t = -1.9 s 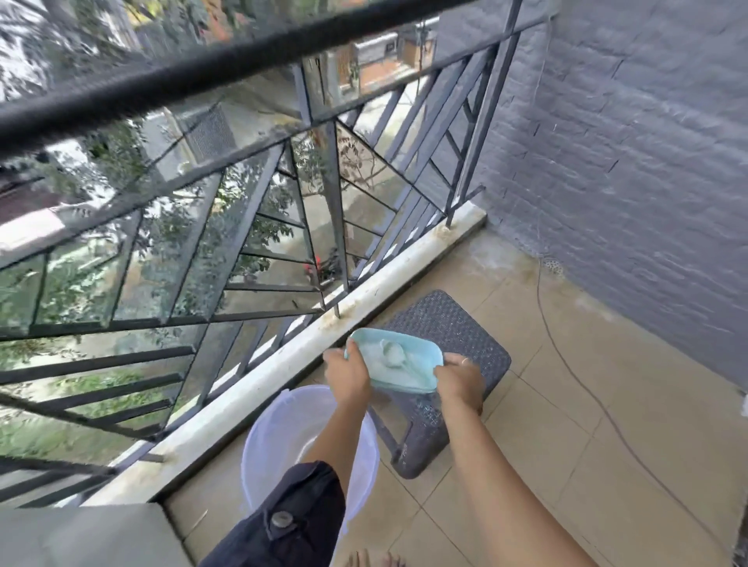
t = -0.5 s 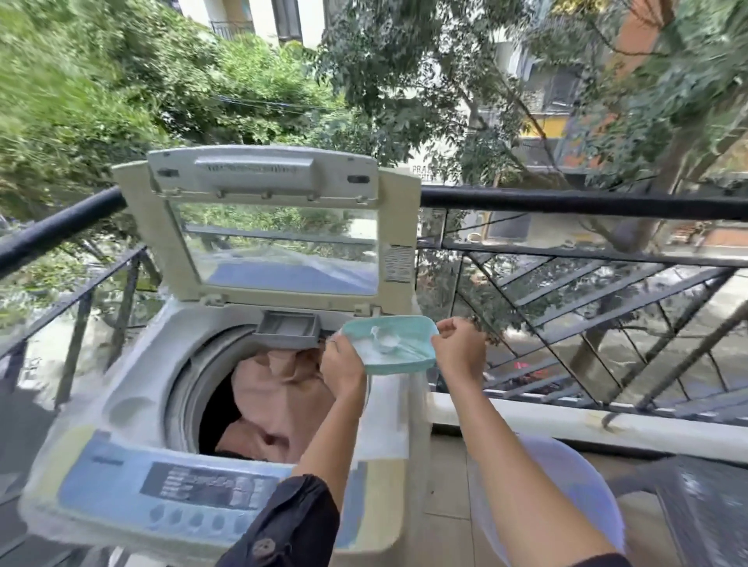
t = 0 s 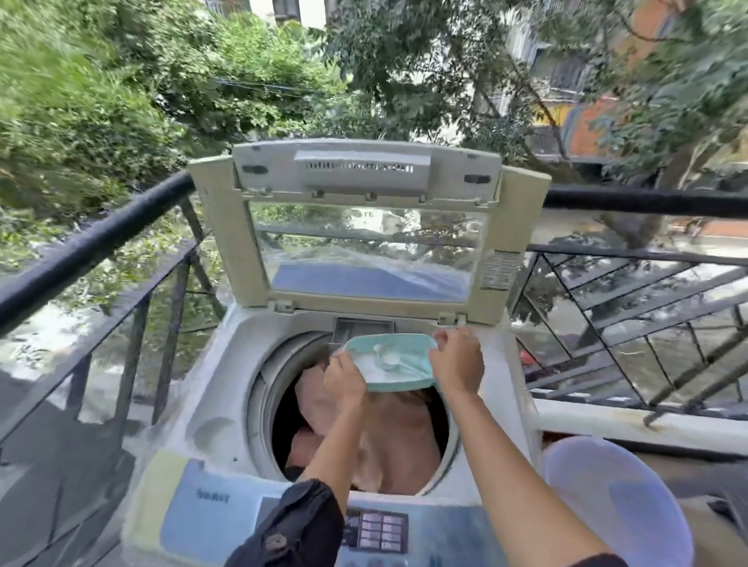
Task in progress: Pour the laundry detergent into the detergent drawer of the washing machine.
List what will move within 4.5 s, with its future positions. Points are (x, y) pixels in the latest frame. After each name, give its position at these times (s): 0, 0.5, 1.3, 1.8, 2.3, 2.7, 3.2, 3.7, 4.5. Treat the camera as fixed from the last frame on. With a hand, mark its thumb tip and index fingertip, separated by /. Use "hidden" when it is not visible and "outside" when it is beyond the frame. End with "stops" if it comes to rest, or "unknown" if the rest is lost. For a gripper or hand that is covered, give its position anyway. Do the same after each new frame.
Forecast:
teal detergent tub: (392, 361) (380, 375) (375, 380) (373, 384) (374, 387) (377, 387) (375, 389) stops
small plastic scoop: (392, 359) (392, 359) (367, 388) (365, 399) (373, 364) (388, 330) (387, 322) (388, 308) (385, 309)
left hand: (336, 355)/(346, 359) (341, 361)/(348, 361) (338, 367)/(348, 356) (339, 370)/(349, 359) (335, 363)/(346, 355) stops
right hand: (439, 348)/(436, 337) (403, 374)/(398, 364) (377, 394)/(375, 399) (359, 400)/(364, 393) (365, 367)/(367, 366) (376, 338)/(380, 337) (382, 326)/(377, 329) (381, 314)/(377, 318) (376, 318)/(378, 317)

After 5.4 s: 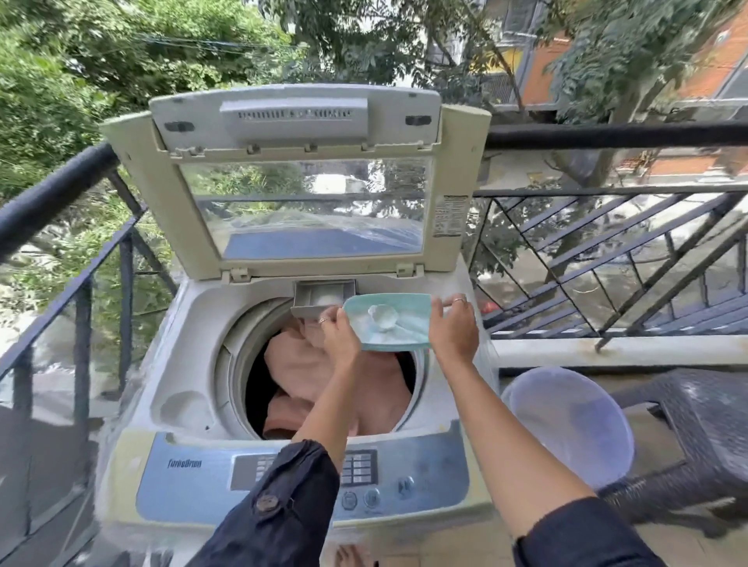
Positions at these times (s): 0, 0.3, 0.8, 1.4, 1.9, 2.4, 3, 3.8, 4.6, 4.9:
teal detergent tub: (389, 321) (465, 343) (625, 377) outside outside outside outside (741, 422) stops
left hand: (341, 312)/(341, 309) (411, 326)/(411, 331) (566, 350)/(560, 350) (697, 353)/(693, 353) (739, 380)/outside (713, 405)/(726, 400) (706, 397)/(707, 393) outside (567, 336)/(590, 334) (453, 324)/(473, 317)
right hand: (438, 297)/(445, 304) (526, 322)/(522, 330) (708, 387)/(693, 387) outside outside outside outside outside (649, 333)/(631, 337) (532, 312)/(520, 316)

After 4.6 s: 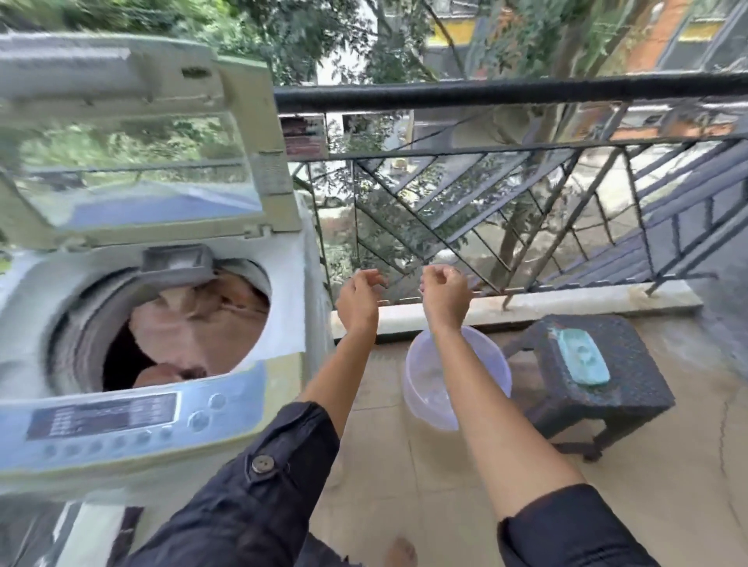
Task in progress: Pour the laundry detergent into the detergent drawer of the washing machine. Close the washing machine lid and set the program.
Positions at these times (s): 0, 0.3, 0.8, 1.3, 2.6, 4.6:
left hand: (363, 276)/(383, 273) (260, 272)/(280, 265) (110, 266)/(135, 256) (129, 271)/(131, 271) (143, 251)/(147, 249) outside/(4, 117)
right hand: (431, 269)/(423, 274) (332, 257)/(327, 262) (212, 255)/(207, 258) (199, 262)/(206, 264) (198, 248)/(196, 242) (177, 116)/(177, 108)

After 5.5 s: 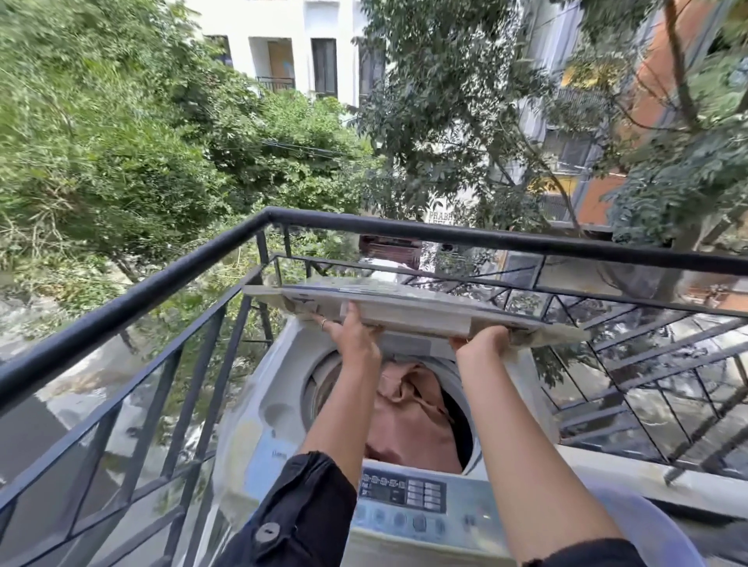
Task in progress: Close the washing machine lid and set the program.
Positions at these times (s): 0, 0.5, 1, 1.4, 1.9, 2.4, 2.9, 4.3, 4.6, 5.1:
washing machine lid: (411, 313) (405, 344) (399, 373) (398, 377) (397, 376) (395, 380) stops

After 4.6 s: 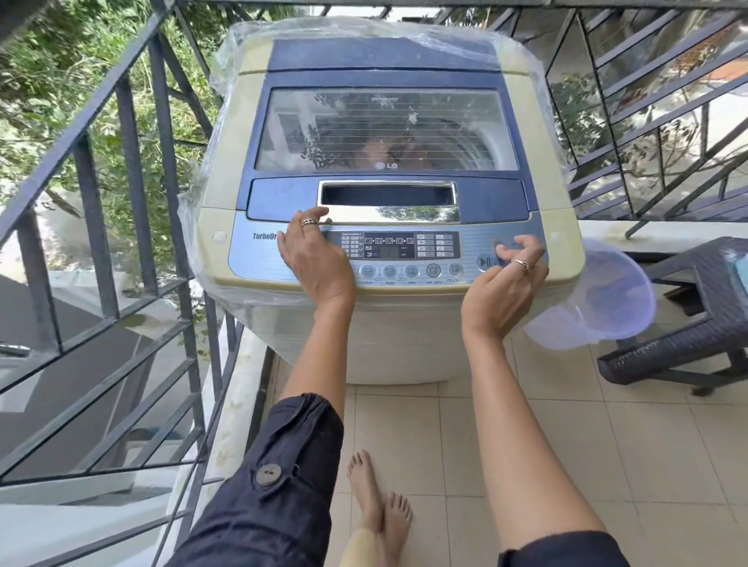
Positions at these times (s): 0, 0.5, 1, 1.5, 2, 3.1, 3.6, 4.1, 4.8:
left hand: (315, 243)/(319, 213) (295, 221)/(308, 202) (294, 208)/(306, 192) (290, 209)/(304, 191) (297, 210)/(306, 195) (295, 212)/(304, 194) (294, 214)/(302, 194) (295, 211)/(304, 194) (299, 209)/(306, 194)
right hand: (507, 278)/(517, 240) (504, 250)/(518, 215) (501, 228)/(505, 209) (510, 246)/(516, 211) (521, 261)/(538, 225) (508, 251)/(524, 226) unknown

